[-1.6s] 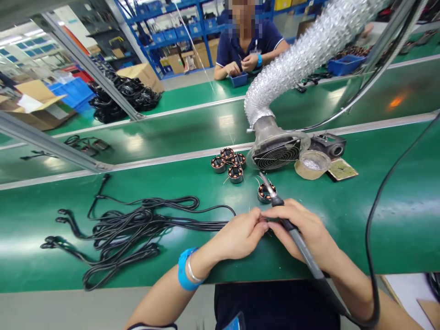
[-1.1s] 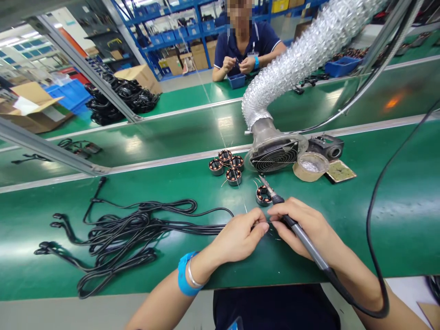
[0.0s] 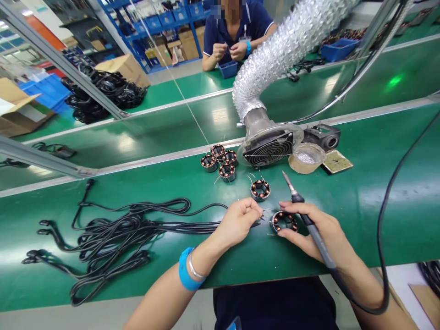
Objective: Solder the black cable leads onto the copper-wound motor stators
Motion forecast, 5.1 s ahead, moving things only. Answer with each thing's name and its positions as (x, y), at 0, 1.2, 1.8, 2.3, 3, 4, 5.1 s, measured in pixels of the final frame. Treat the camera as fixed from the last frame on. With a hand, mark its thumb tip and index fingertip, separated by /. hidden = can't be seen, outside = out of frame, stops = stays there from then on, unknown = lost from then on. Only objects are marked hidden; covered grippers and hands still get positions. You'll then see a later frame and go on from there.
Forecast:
soldering iron: (311, 225) (346, 231) (339, 250) (349, 251) (344, 252) (342, 238) (302, 229)
right hand: (284, 227)/(285, 210) (313, 220)/(306, 214) (307, 237)/(300, 226) (315, 237)/(309, 223) (311, 240)/(305, 225) (313, 222)/(319, 200) (278, 220)/(277, 207)

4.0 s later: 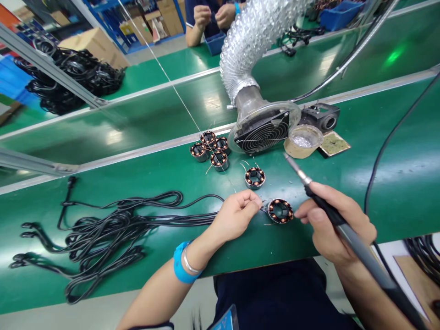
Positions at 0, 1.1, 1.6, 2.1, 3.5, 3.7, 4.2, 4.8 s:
soldering iron: (340, 225) (298, 216) (330, 228) (350, 229) (359, 239) (345, 235) (308, 228) (307, 231)
left hand: (262, 201)/(257, 209) (264, 203)/(256, 213) (263, 203)/(257, 214) (263, 204)/(258, 215) (265, 205)/(259, 215) (264, 205)/(258, 215) (263, 210)/(259, 216) (268, 207)/(259, 221)
right hand: (309, 209)/(317, 186) (273, 208)/(271, 196) (299, 213)/(294, 194) (317, 220)/(309, 211) (326, 225)/(327, 202) (311, 216)/(316, 199) (278, 215)/(275, 213) (276, 222)/(275, 211)

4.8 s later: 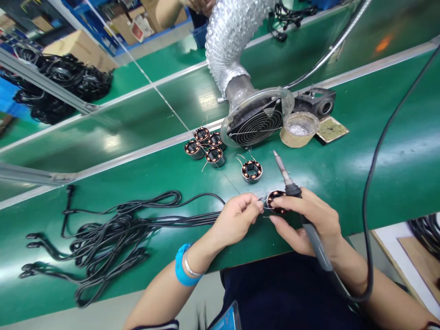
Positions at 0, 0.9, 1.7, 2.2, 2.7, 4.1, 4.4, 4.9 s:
soldering iron: (306, 220) (346, 243) (337, 256) (354, 258) (364, 237) (295, 201) (297, 206) (293, 209)
left hand: (266, 199)/(258, 214) (259, 197)/(256, 209) (258, 199)/(257, 210) (259, 200)/(255, 211) (258, 200)/(255, 211) (260, 200)/(257, 209) (267, 203)/(258, 208) (263, 202)/(254, 206)
right hand: (275, 214)/(272, 203) (307, 228)/(301, 204) (305, 238)/(290, 224) (316, 237)/(305, 224) (321, 213)/(315, 199) (272, 202)/(266, 190) (274, 200)/(271, 190) (275, 205)/(268, 196)

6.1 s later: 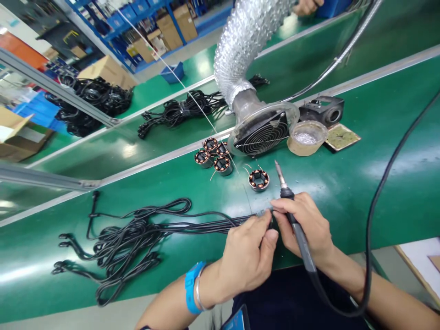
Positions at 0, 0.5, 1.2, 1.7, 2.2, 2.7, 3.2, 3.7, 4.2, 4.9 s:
soldering iron: (295, 224) (324, 201) (306, 199) (305, 200) (311, 202) (311, 205) (310, 203) (309, 205) (329, 197) (325, 203)
copper-wound motor stator: (291, 233) (298, 248) stops
copper-wound motor stator: (258, 180) (270, 187) (288, 199) (288, 199) (287, 200) (287, 202) (286, 202) (286, 204) (298, 199) (298, 199)
black power cable: (214, 214) (239, 237) stops
black power cable: hidden hidden hidden hidden (192, 233) (205, 242) (175, 236) (37, 219) (242, 212) (237, 216)
bundle of black cables: (131, 240) (131, 240) (131, 240) (131, 240) (131, 240) (133, 246) (144, 234) stops
right hand: (280, 210)/(272, 204) (290, 208)/(294, 185) (287, 209)/(283, 186) (287, 209)/(284, 187) (284, 211)/(284, 185) (283, 213)/(284, 187) (287, 213)/(285, 186) (287, 215)/(283, 188) (291, 200)/(297, 177) (282, 201)/(289, 185)

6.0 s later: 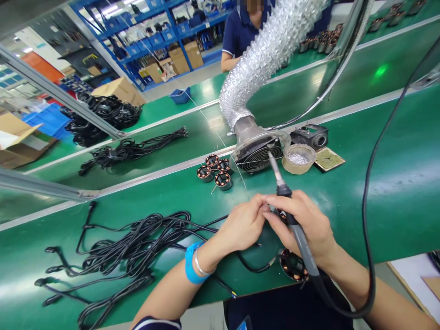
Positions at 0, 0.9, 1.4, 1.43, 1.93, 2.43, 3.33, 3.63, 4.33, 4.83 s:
soldering iron: (294, 225) (327, 211) (342, 209) (342, 208) (339, 208) (334, 221) (340, 220) (339, 216) (306, 215) (304, 210)
black power cable: (219, 220) (220, 215) (223, 214) (223, 214) (223, 213) (224, 213) (224, 212) (223, 213) (223, 213) (228, 212)
right hand: (272, 211)/(267, 202) (298, 199)/(295, 181) (314, 204)/(308, 196) (314, 204)/(307, 197) (312, 203)/(307, 198) (307, 215)/(298, 206) (313, 213)/(304, 203) (311, 209)/(311, 188) (281, 207)/(277, 203) (280, 208)/(277, 198)

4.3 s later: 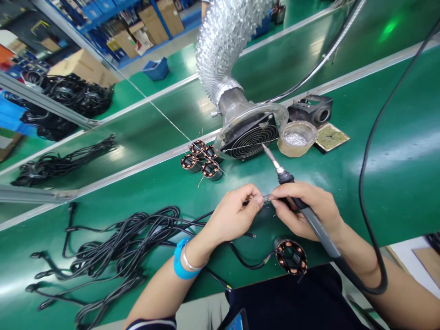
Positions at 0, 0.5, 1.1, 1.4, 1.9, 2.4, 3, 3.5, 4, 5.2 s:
soldering iron: (305, 209) (303, 203) (321, 207) (361, 212) (355, 214) (356, 234) (370, 235) (303, 214) (306, 219) (361, 237)
black power cable: (206, 215) (211, 214) (214, 212) (215, 212) (215, 211) (215, 211) stops
left hand: (265, 198)/(258, 207) (268, 195)/(257, 206) (268, 192)/(261, 202) (265, 193)/(258, 204) (264, 195)/(259, 205) (264, 195)/(260, 205) (266, 194)/(259, 206) (264, 198)/(260, 218) (266, 201)/(262, 215) (268, 204)/(263, 213)
right hand: (276, 200)/(272, 197) (275, 200)/(271, 190) (293, 194)/(287, 178) (322, 203)/(311, 193) (317, 207)/(307, 202) (317, 221)/(306, 211) (326, 222)/(315, 210) (277, 202)/(267, 199) (280, 209)/(271, 203) (316, 218)/(311, 196)

